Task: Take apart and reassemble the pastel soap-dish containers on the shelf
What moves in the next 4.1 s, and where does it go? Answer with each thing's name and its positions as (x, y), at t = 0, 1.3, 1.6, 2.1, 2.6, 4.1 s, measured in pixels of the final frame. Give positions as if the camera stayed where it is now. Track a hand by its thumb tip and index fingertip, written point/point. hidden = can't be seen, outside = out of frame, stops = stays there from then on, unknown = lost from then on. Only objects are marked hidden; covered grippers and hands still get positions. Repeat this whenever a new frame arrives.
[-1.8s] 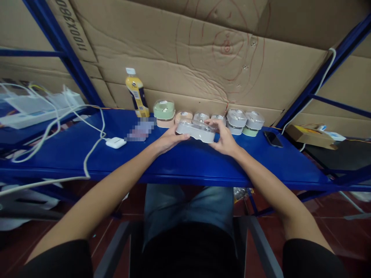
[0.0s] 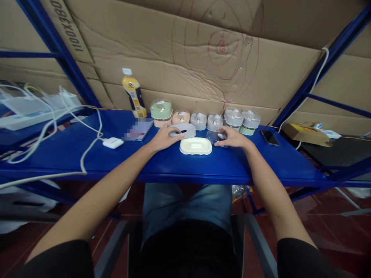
gray soap dish: (184, 131) (198, 143) (199, 143) (214, 113) (214, 114) (216, 115)
gray soap dish: (198, 120) (198, 120) (198, 120) (198, 120) (198, 120) (202, 135)
left hand: (184, 137)/(181, 134) (198, 158)/(195, 128) (196, 154)/(193, 124) (189, 138)/(185, 123) (176, 116)/(159, 101) (183, 132)/(179, 123)
right hand: (214, 145)/(215, 132) (195, 152)/(191, 134) (200, 155)/(196, 131) (206, 112)/(218, 107) (212, 109)/(218, 108) (195, 138)/(206, 129)

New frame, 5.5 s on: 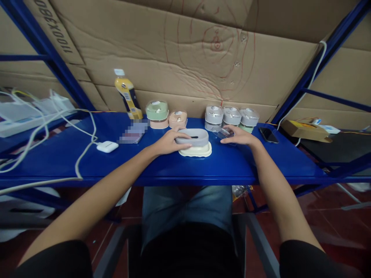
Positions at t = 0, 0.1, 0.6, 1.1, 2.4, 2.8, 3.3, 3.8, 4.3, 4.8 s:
gray soap dish: (193, 138) (187, 134) (179, 132) (196, 144) (197, 135) (195, 125) (196, 121) stops
pink soap dish: (178, 120) (178, 120) (178, 120) (178, 120) (178, 120) (177, 119) (179, 126) (194, 141) (194, 142) (180, 131)
left hand: (191, 146)/(191, 141) (187, 142)/(185, 136) (180, 139)/(177, 134) (195, 155)/(196, 137) (192, 141)/(190, 141) (183, 126)/(187, 119) (186, 139)/(185, 127) (195, 155)/(194, 128) (191, 150)/(197, 143) (181, 136)/(180, 134)
right hand: (220, 142)/(220, 129) (222, 147)/(219, 131) (222, 152)/(215, 132) (219, 144)/(218, 126) (197, 142)/(203, 134) (190, 136)/(190, 134) (196, 128)/(197, 130) (191, 156)/(190, 133) (213, 133)/(218, 131) (219, 148)/(218, 134)

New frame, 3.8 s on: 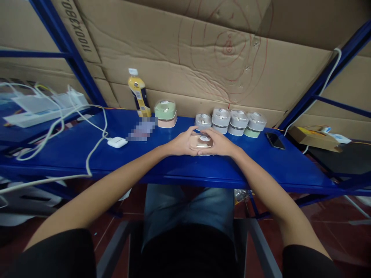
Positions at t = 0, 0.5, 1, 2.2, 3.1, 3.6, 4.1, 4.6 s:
pink soap dish: (201, 142) (201, 143) (187, 131) (201, 142) (201, 139) (199, 133) (206, 115) (204, 114)
left hand: (200, 156)/(200, 129) (196, 150)/(202, 144) (187, 136)/(185, 134) (201, 154)/(197, 129) (202, 150)/(196, 129) (197, 145)/(191, 123) (210, 116)/(197, 108) (185, 101)/(160, 93)
right hand: (197, 157)/(196, 134) (219, 135)/(223, 134) (223, 150)/(223, 136) (200, 152)/(197, 133) (202, 148)/(199, 129) (206, 136)/(208, 118) (238, 113)/(230, 118) (235, 115)/(226, 119)

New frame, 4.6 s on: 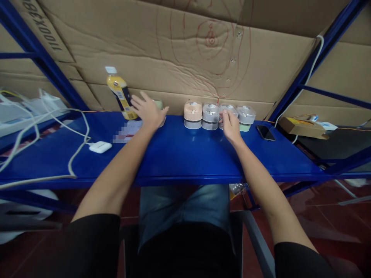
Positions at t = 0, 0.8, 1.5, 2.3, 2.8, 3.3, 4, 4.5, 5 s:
green soap dish: (154, 107) (192, 139) (192, 142) (180, 128) (191, 141) (191, 144) (168, 115) (174, 117) (173, 118)
left hand: (171, 99)/(144, 92) (191, 153)/(192, 126) (190, 152)/(195, 143) (179, 137)/(180, 131) (192, 153)/(192, 128) (193, 158)/(193, 128) (175, 123)/(161, 109) (183, 122)/(168, 110) (166, 115)/(154, 112)
right hand: (223, 110)/(216, 114) (190, 152)/(190, 122) (207, 131)/(210, 124) (211, 141)/(213, 128) (197, 149)/(191, 128) (192, 156)/(187, 134) (219, 114)/(214, 120) (218, 115)/(214, 124) (216, 115)/(212, 124)

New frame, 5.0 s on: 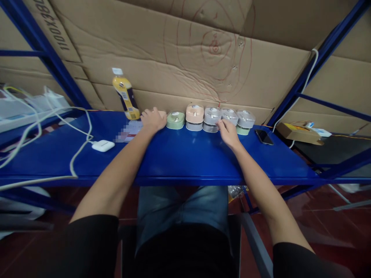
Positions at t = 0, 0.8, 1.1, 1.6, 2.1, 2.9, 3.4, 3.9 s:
pink soap dish: (154, 119) (184, 123) (195, 143) (193, 144) (182, 132) (195, 141) (195, 145) (195, 145)
left hand: (168, 117)/(157, 113) (181, 134)/(176, 110) (194, 157)/(198, 130) (190, 153)/(196, 141) (182, 138)/(182, 134) (194, 155)/(193, 130) (195, 159)/(193, 128) (196, 158)/(195, 131)
right hand: (218, 119)/(213, 127) (203, 134)/(206, 119) (193, 157)/(190, 129) (206, 132)/(211, 121) (210, 142)/(214, 131) (196, 153)/(192, 132) (193, 155)/(190, 134) (192, 158)/(189, 135)

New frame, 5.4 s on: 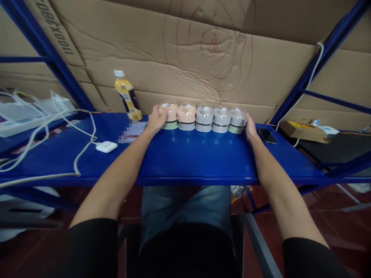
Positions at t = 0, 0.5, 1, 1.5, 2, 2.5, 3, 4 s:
gray soap dish: (205, 114) (192, 113) stops
gray soap dish: (186, 126) (174, 126) stops
pink soap dish: (187, 113) (174, 112) stops
green soap dish: (170, 125) (157, 124) stops
pink soap dish: (169, 111) (155, 111) stops
gray soap dish: (203, 127) (192, 126) stops
gray soap dish: (222, 116) (210, 115) stops
gray soap dish: (220, 128) (209, 127) stops
gray soap dish: (238, 117) (227, 116) (227, 115) (230, 102) (194, 139) (195, 142) (193, 134) (196, 140)
green soap dish: (235, 129) (223, 128) (223, 124) stops
left hand: (171, 111)/(160, 106) (158, 109)/(147, 105) (151, 104)/(142, 104) (176, 112)/(166, 99) (193, 150)/(189, 129) (197, 155)/(194, 129) (192, 142)/(191, 138) (198, 154)/(193, 128)

